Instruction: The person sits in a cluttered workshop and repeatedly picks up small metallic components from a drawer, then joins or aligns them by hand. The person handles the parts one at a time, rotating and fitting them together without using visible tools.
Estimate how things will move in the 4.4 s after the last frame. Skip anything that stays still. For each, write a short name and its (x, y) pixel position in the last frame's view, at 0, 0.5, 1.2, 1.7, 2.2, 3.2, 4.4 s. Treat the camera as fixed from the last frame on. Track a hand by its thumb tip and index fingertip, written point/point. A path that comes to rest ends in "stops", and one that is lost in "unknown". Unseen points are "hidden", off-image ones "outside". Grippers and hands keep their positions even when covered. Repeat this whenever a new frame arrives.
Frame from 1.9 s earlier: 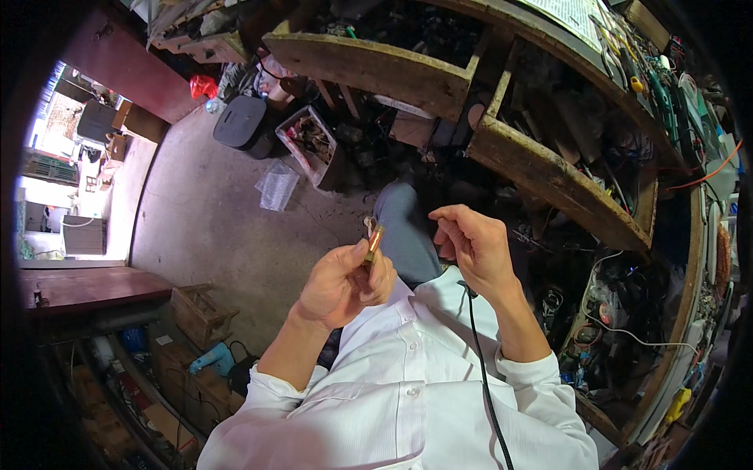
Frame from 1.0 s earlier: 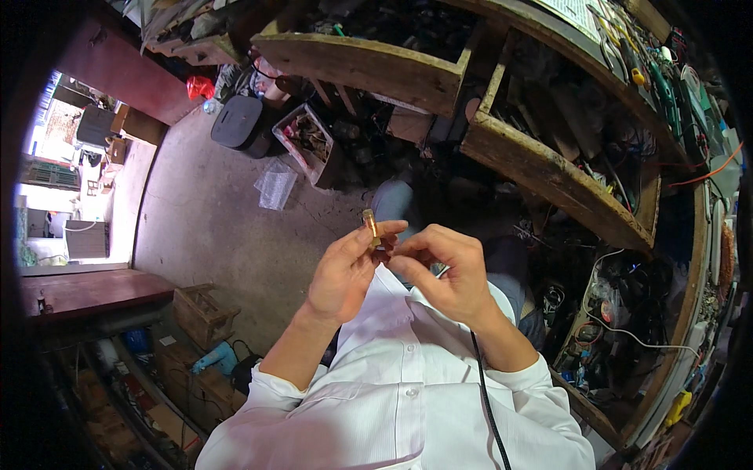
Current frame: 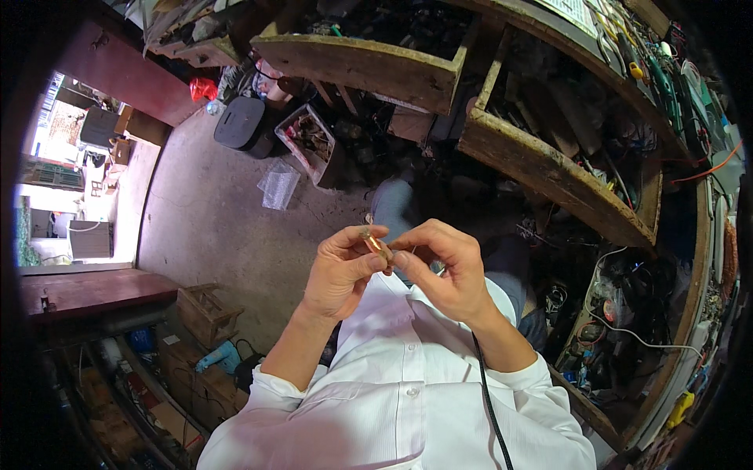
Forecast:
small copper wire coil on a bobbin: (378, 246) (377, 251) (372, 258) (375, 260) (378, 253) (388, 256) (392, 253)
left hand: (378, 261)/(382, 231) (383, 269)/(383, 239) (385, 277)/(382, 252) (388, 279)/(382, 253) (386, 272)/(386, 251) (386, 271)/(395, 255) (389, 269)/(388, 251)
right hand: (401, 256)/(403, 250) (402, 258)/(405, 256) (396, 271)/(399, 260) (399, 271)/(403, 263) (415, 251)/(417, 250) (417, 228)/(412, 237) (402, 254)/(394, 241)

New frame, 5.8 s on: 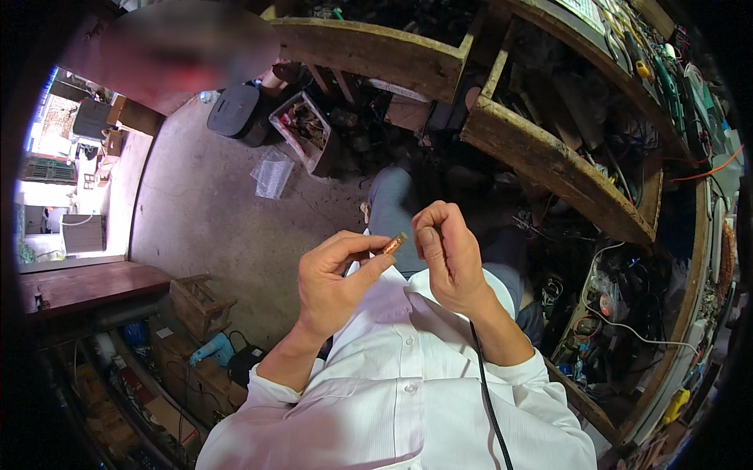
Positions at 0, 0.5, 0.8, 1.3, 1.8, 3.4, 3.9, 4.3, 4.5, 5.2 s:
small copper wire coil on a bobbin: (393, 246) (390, 239) (387, 237) (382, 234) (397, 238) (395, 241) (394, 244) (392, 244) (396, 242) (399, 241)
left hand: (389, 262)/(386, 241) (372, 244)/(384, 234) (366, 239)/(380, 231) (364, 239)/(372, 230) (376, 243)/(383, 234) (389, 251)/(392, 233) (386, 252)/(388, 234) (385, 255)/(387, 236) (387, 256)/(387, 232) (385, 255)/(380, 230)
right hand: (417, 232)/(421, 226) (423, 227)/(417, 230) (423, 228)/(417, 231) (416, 229)/(418, 216) (414, 233)/(420, 231) (411, 246)/(409, 232) (408, 251)/(411, 234) (404, 254)/(405, 237) (409, 250)/(410, 234) (415, 248)/(415, 230)

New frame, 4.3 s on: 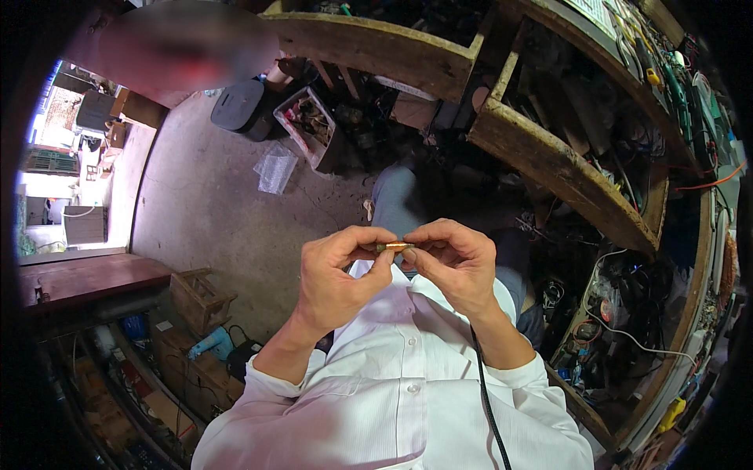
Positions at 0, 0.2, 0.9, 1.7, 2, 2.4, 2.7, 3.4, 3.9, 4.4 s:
left hand: (389, 257)/(391, 237) (391, 258)/(392, 233) (389, 257)/(384, 231) (393, 261)/(394, 236) (384, 252)/(386, 239) (364, 236)/(368, 237) (366, 239)/(367, 242) (384, 248)/(380, 228) (386, 252)/(393, 237) (387, 255)/(392, 240)
right hand: (408, 256)/(410, 238) (414, 252)/(414, 236) (420, 250)/(420, 232) (411, 258)/(414, 243) (416, 253)/(417, 239) (418, 253)/(416, 236) (421, 244)/(418, 233) (416, 247)/(414, 239) (415, 252)/(413, 241) (408, 258)/(411, 244)

